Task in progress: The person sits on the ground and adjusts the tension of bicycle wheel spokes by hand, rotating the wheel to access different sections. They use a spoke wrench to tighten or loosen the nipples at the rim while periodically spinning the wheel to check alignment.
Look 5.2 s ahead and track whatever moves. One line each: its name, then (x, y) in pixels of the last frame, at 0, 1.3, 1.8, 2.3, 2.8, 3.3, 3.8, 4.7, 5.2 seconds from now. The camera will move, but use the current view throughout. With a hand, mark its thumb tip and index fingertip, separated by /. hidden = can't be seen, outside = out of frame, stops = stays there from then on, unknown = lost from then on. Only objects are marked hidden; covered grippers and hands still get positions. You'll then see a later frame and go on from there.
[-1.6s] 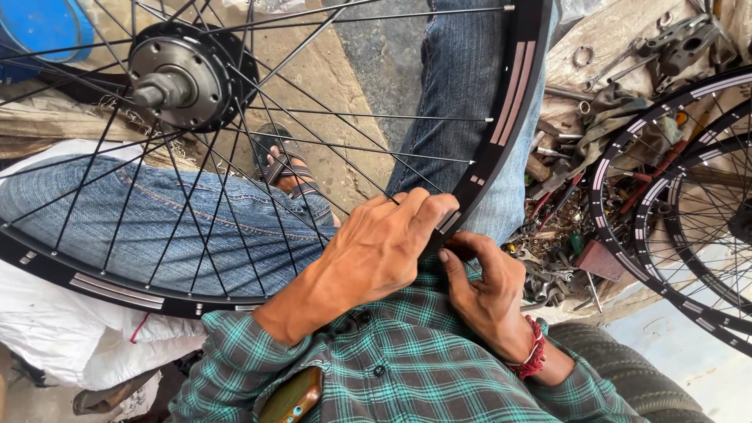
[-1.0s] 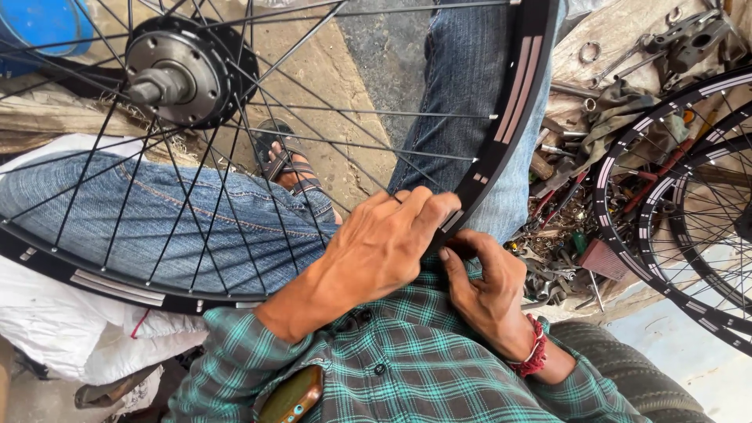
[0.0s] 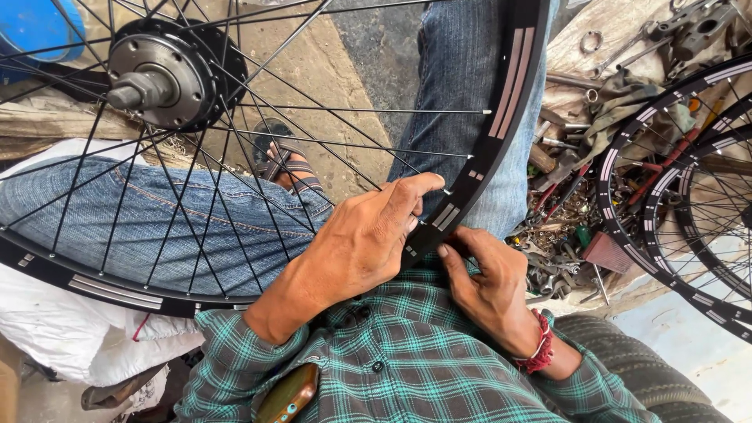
black spoked bicycle wheel with silver hub: (165, 78) (166, 81) (165, 78) (164, 75) (164, 74) (163, 73) (178, 69) (166, 99) (179, 103)
left hand: (413, 221)/(433, 177) (416, 221)/(434, 190) (419, 222)/(432, 192) (419, 221)/(431, 191) (421, 220)/(433, 191) (420, 218)/(431, 191) (428, 226)/(440, 193) (423, 237)/(419, 223) (406, 228)/(411, 223)
right hand: (443, 248)/(449, 231) (447, 261)/(453, 250) (444, 260)/(455, 253) (447, 263)/(453, 250) (449, 267)/(454, 254) (491, 263)/(482, 249) (522, 48)/(526, 38) (580, 62)/(580, 54) (430, 230)/(447, 239)

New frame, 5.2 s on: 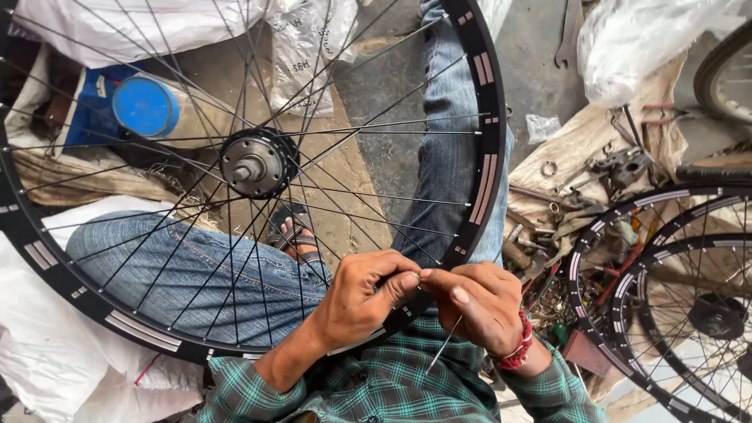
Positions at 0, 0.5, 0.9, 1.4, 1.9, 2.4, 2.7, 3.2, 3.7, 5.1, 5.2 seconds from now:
black spoked bicycle wheel with silver hub: (257, 163) (257, 157) (261, 157) (260, 158) (259, 157) (264, 157) (262, 156) (258, 161) (268, 157) (223, 136) (228, 129)
thin metal spoke tool: (452, 333) (499, 255) (509, 257) (511, 270) (509, 268) (506, 269) (498, 270) (486, 256) hidden hidden hidden
left hand: (415, 275)/(418, 273) (380, 244)/(384, 265) (387, 241)/(390, 263) (398, 248)/(393, 265) (402, 249)/(395, 265) (401, 241)/(391, 262) (403, 246)/(397, 253) (414, 262)/(399, 239) (404, 265)/(406, 256) (316, 192)/(305, 195) (318, 194)/(305, 197)
right hand: (434, 279)/(452, 275) (428, 248)/(451, 245) (424, 251)/(447, 244) (431, 258)/(449, 254) (431, 261)/(448, 251) (429, 255)/(446, 254) (426, 254)/(443, 249) (440, 241)/(440, 219) outside outside outside

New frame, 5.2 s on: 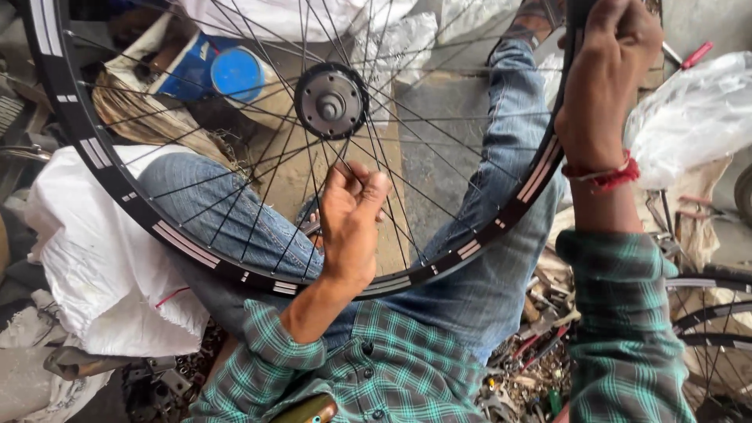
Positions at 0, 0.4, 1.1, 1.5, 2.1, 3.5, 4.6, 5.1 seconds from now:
black spoked bicycle wheel with silver hub: (330, 102) (337, 98) (358, 104) (363, 112) (372, 115) stops
thin metal spoke tool: hidden hidden hidden (459, 244) (457, 232) (457, 254) (463, 267) (464, 276)
left hand: (381, 180)/(369, 179) (417, 204)/(402, 191) (404, 208)/(407, 200) (387, 200)/(411, 198) (404, 205)/(417, 206) (417, 222)/(418, 207) (428, 223)/(413, 197) (424, 230)/(409, 200)
right hand: outside/(584, 34) (584, 20)/(573, 49) (582, 53)/(565, 79) (392, 240)/(402, 216) (410, 224)/(414, 220) (428, 260)/(436, 249) (428, 267)/(434, 247) (424, 278)/(427, 252)

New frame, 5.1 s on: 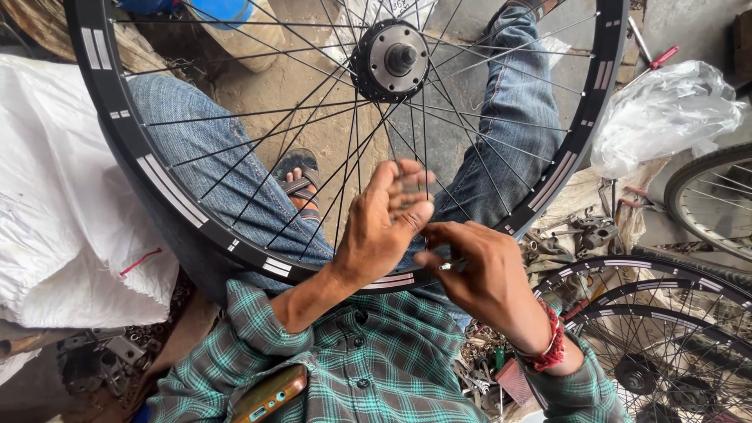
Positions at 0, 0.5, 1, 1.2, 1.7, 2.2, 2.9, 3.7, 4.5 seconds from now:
black spoked bicycle wheel with silver hub: (391, 61) (384, 57) (393, 61) (388, 66) (375, 59) (366, 58) stops
thin metal spoke tool: (468, 261) (464, 258) (480, 244) (478, 242) (543, 276) (522, 315) (497, 327) (499, 331) (497, 334)
left hand: (429, 206)/(415, 171) (430, 205)/(411, 160) (432, 221)/(432, 167) (432, 209)/(445, 186) (446, 232)/(440, 221) (423, 232)/(433, 222) (425, 226)/(433, 222) (426, 222)/(432, 222) (432, 224)/(439, 222)
right hand: (424, 259)/(430, 232) (430, 247)/(444, 245) (444, 247)/(468, 237) (442, 252)/(470, 236) (495, 219)/(522, 237) (483, 283)/(488, 282) (462, 276)/(467, 274) (465, 282)/(468, 273) (461, 284)/(466, 276)

